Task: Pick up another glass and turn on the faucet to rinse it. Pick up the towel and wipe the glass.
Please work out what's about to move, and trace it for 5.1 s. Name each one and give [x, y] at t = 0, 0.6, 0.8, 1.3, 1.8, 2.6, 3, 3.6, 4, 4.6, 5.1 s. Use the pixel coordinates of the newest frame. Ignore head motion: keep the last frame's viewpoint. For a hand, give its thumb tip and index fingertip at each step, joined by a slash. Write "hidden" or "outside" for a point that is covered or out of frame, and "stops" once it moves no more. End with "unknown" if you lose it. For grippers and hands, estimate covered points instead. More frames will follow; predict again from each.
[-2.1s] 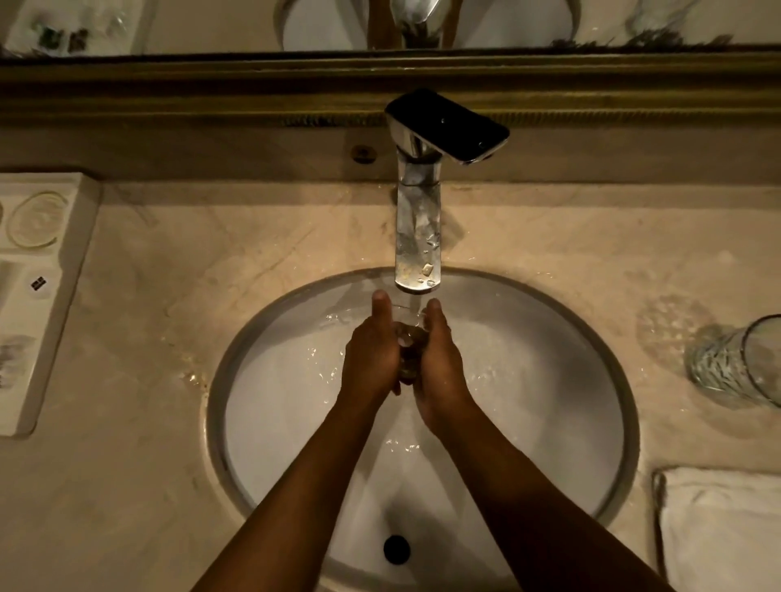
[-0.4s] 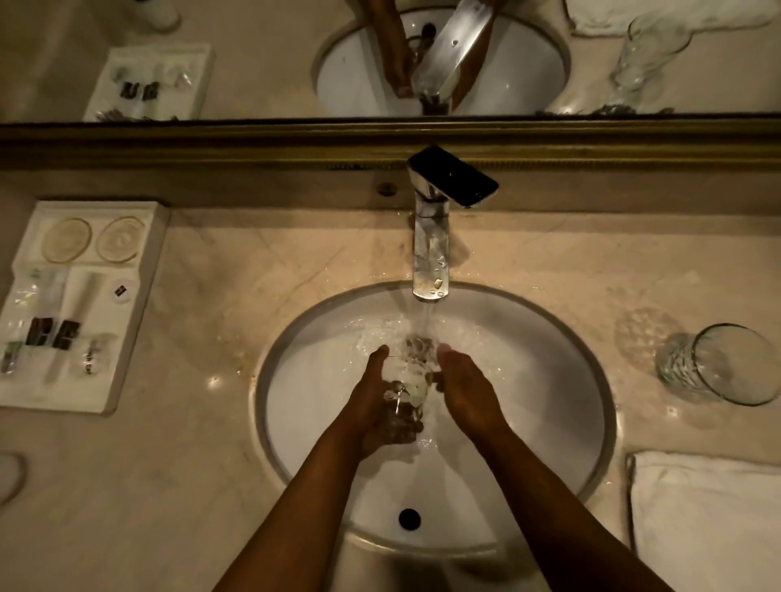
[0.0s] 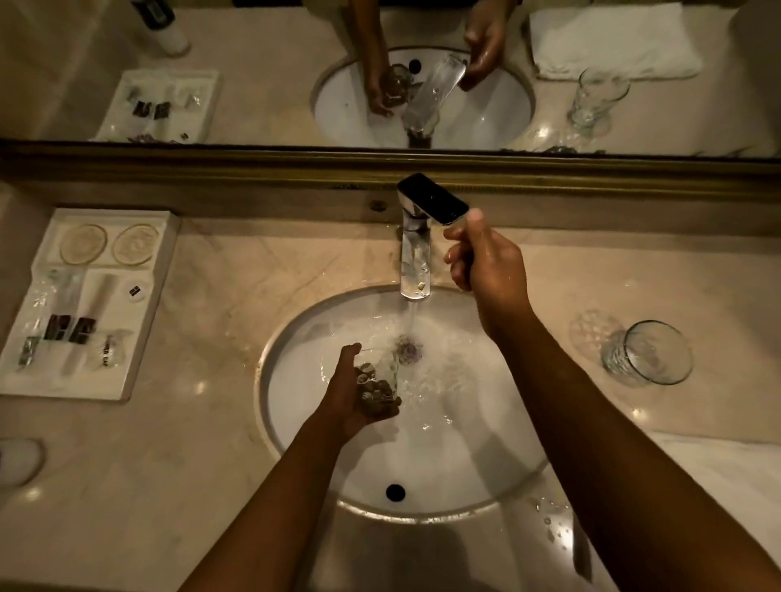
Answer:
green-tinted drinking glass: [376, 383] [371, 381] [375, 385] [418, 410] [475, 448] [538, 567] outside outside outside outside outside
white hand towel: [720, 488] [720, 488] [720, 488] [720, 488] [720, 488] [738, 534] outside outside outside outside outside
left hand: [368, 347]/[392, 379] [363, 348]/[379, 369] [367, 347]/[381, 370] [392, 378]/[421, 400] [464, 436]/[466, 452] [519, 543]/[533, 563] [600, 587]/outside outside outside outside outside
right hand: [472, 215]/[447, 237] [455, 234]/[443, 248] [454, 260]/[441, 275] [399, 437]/[430, 394] [460, 475]/[479, 421] [621, 551]/[631, 507] outside [749, 591]/[638, 530] outside/[610, 528] [641, 509]/[612, 533] [628, 547]/[586, 482]

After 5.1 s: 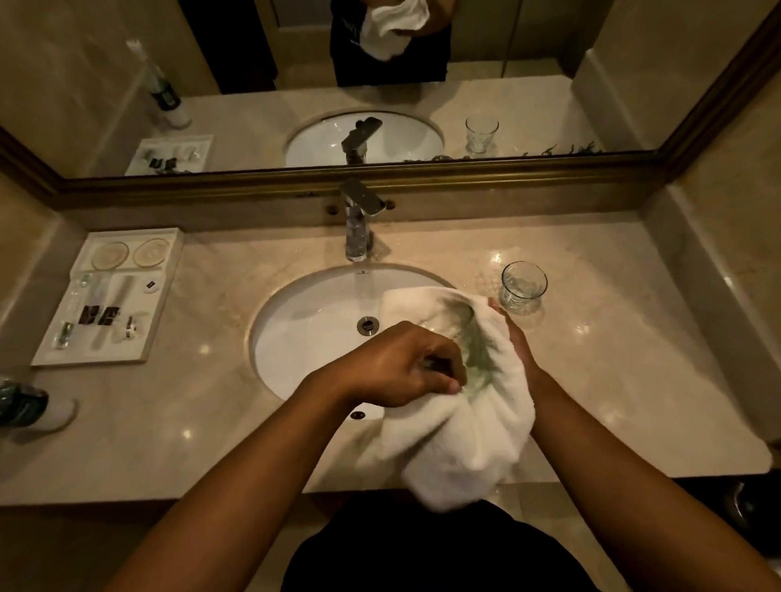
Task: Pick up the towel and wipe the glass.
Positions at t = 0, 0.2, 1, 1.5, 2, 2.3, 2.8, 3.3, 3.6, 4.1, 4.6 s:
green-tinted drinking glass: [464, 350] [457, 340] [438, 307] [399, 325] [435, 295] [401, 286] [433, 321] [399, 298] [392, 296] [401, 308] [385, 334]
white hand towel: [461, 403] [447, 411] [444, 354] [428, 331] [436, 363] [443, 327] [430, 377] [443, 320] [462, 308] [447, 346] [411, 366]
left hand: [451, 385]/[455, 379] [465, 377]/[452, 375] [450, 336]/[456, 321] [417, 347]/[422, 338] [446, 340]/[448, 332] [432, 323]/[428, 327] [433, 349]/[439, 319] [435, 303]/[372, 258] [422, 325]/[376, 261] [417, 344]/[405, 257] [398, 382]/[419, 321]
right hand: [452, 322]/[445, 317] [471, 306]/[460, 315] [458, 252]/[425, 254] [405, 298]/[401, 294] [462, 264]/[443, 255] [428, 288]/[419, 283] [455, 289]/[416, 289] [432, 302]/[431, 287] [446, 303]/[453, 271] [420, 378]/[403, 328] [407, 407]/[376, 331]

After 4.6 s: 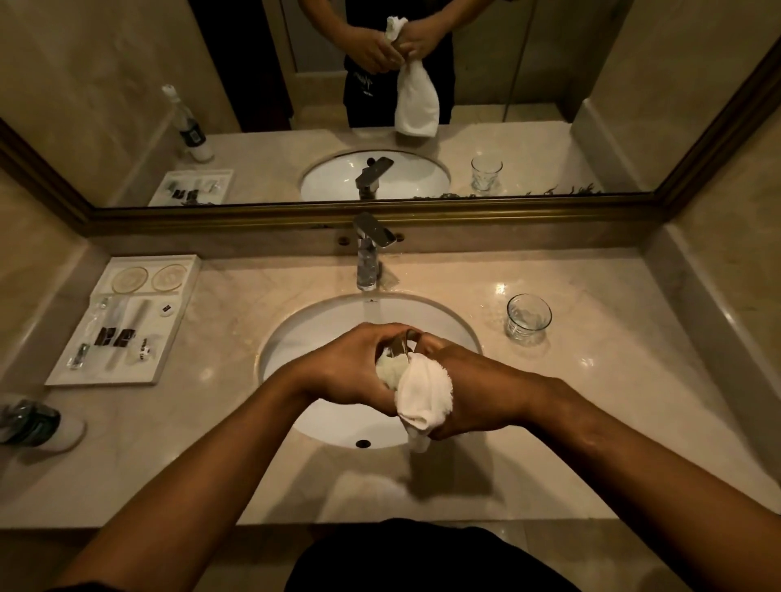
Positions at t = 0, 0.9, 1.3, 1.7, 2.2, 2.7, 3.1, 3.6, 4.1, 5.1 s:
green-tinted drinking glass: [397, 361] [393, 336] [400, 351] [395, 329] [392, 360] [380, 334] [390, 363] [408, 346] [508, 384] [606, 316]
white hand towel: [422, 393] [414, 382] [422, 383] [399, 438] [413, 389] [406, 421] [437, 371] [451, 385] [526, 412] [629, 410]
left hand: [409, 409]/[429, 349] [377, 315]/[383, 326] [391, 329]/[394, 339] [394, 304]/[398, 303] [399, 344]/[399, 358] [387, 313]/[388, 325] [403, 351]/[402, 363] [374, 312]/[415, 332] [516, 422]/[519, 348] [605, 341]/[603, 297]
right hand: [418, 434]/[389, 358] [397, 405]/[391, 356] [408, 394]/[412, 377] [403, 386]/[396, 353] [412, 403]/[400, 385] [390, 389]/[385, 357] [414, 383]/[402, 377] [430, 361]/[433, 347] [538, 365]/[547, 353] [667, 381]/[672, 379]

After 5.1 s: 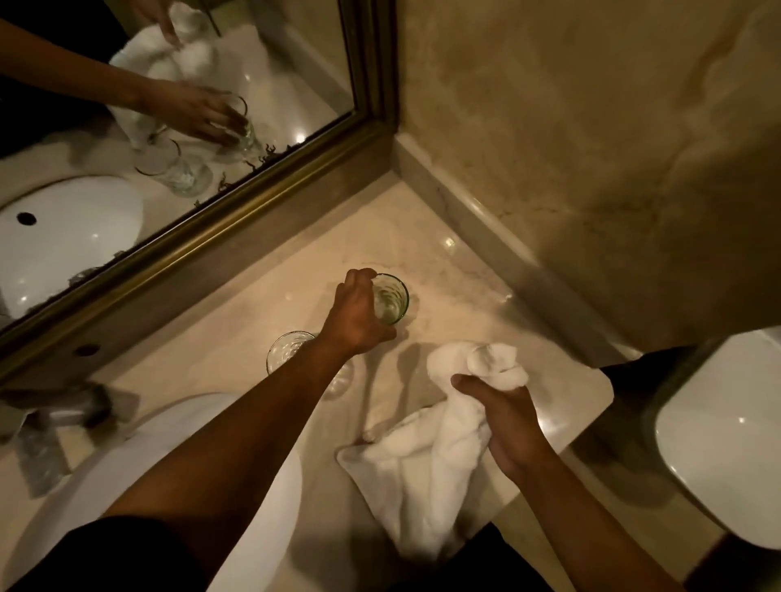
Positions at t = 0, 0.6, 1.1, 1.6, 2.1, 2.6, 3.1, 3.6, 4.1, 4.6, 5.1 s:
clear blue-tinted drinking glass: [294, 356] [294, 356] [297, 360] [281, 380] outside outside outside outside outside outside outside
white hand towel: [433, 446] [423, 444] [399, 451] [368, 447] outside outside outside outside outside outside outside
left hand: [395, 334]/[371, 276] [385, 345]/[326, 257] [325, 401]/[280, 349] [306, 414]/[266, 362] outside/[75, 557] outside outside outside outside outside outside
right hand: [456, 380]/[462, 366] [443, 372]/[448, 364] [405, 390]/[405, 378] [352, 410]/[356, 385] outside outside outside outside outside outside outside

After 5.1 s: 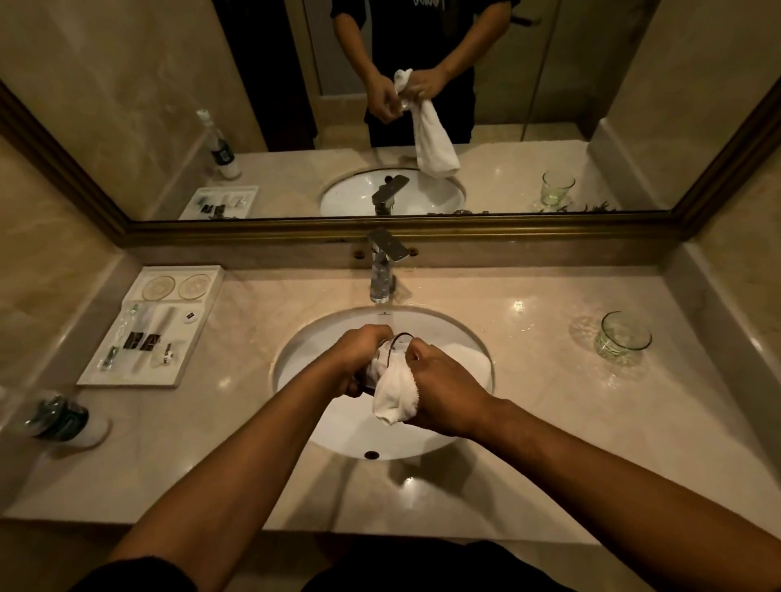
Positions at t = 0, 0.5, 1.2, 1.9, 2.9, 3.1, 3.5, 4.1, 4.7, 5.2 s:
clear blue-tinted drinking glass: [388, 360] [388, 334] [387, 360] [406, 335] [416, 347] [425, 358] [451, 354] [427, 361] [431, 322] [417, 334]
white hand towel: [397, 388] [412, 409] [413, 382] [427, 387] [450, 340] [453, 346] [426, 429] [454, 375] [448, 363] [459, 339]
left hand: [388, 341]/[380, 355] [387, 307]/[391, 315] [399, 360]/[392, 369] [374, 310]/[404, 321] [415, 319]/[418, 343] [426, 324]/[430, 344] [443, 342]/[437, 354] [434, 360]/[439, 365] [442, 350]/[440, 353] [430, 314]/[447, 333]
right hand: [392, 410]/[378, 371] [396, 377]/[391, 349] [413, 385]/[407, 376] [421, 361]/[420, 334] [425, 330]/[423, 320] [433, 306]/[419, 311] [465, 300]/[450, 308] [438, 301]/[418, 311] [482, 314]/[432, 312] [447, 333]/[443, 322]

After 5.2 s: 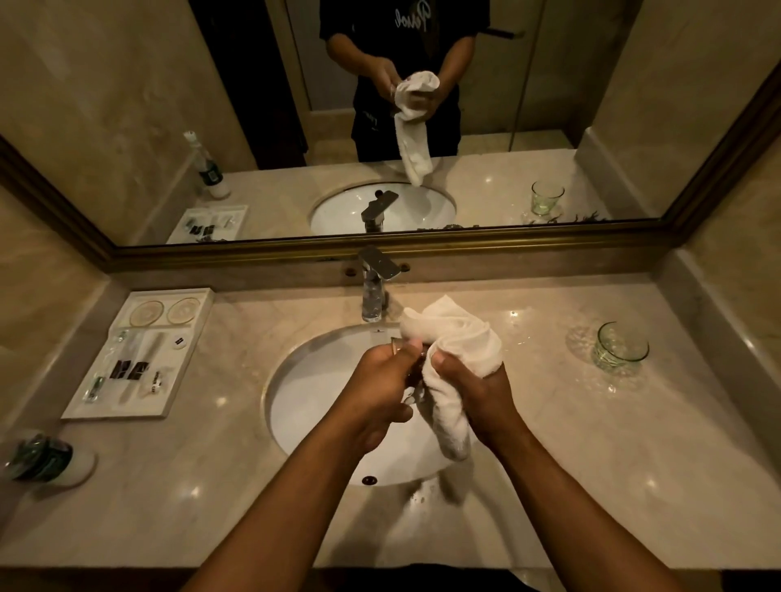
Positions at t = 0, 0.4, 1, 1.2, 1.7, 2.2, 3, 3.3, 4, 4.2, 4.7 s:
clear blue-tinted drinking glass: [408, 361] [460, 403] [439, 378] [458, 372] [425, 346] [447, 391] [504, 342] [532, 345] [551, 345] stops
white hand towel: [451, 364] [449, 477] [469, 391] [453, 431] [455, 389] [454, 447] [552, 423] [620, 436] [632, 442] [631, 437] [652, 415]
left hand: [420, 339]/[439, 359] [457, 427]/[460, 433] [445, 404]/[457, 397] [453, 390]/[464, 379] [453, 375]/[455, 371] [445, 409]/[453, 404] [526, 376]/[492, 315] [547, 377]/[523, 325] [560, 373]/[541, 326] [560, 373]/[539, 325] [528, 375]/[519, 361]
right hand: [438, 359]/[435, 346] [469, 385]/[457, 364] [449, 353]/[443, 349] [486, 326]/[451, 321] [467, 330]/[440, 339] [473, 380]/[455, 379] [573, 373]/[571, 375] [667, 393]/[657, 393] [692, 407]/[666, 407] [688, 410]/[664, 401] [706, 406]/[703, 412]

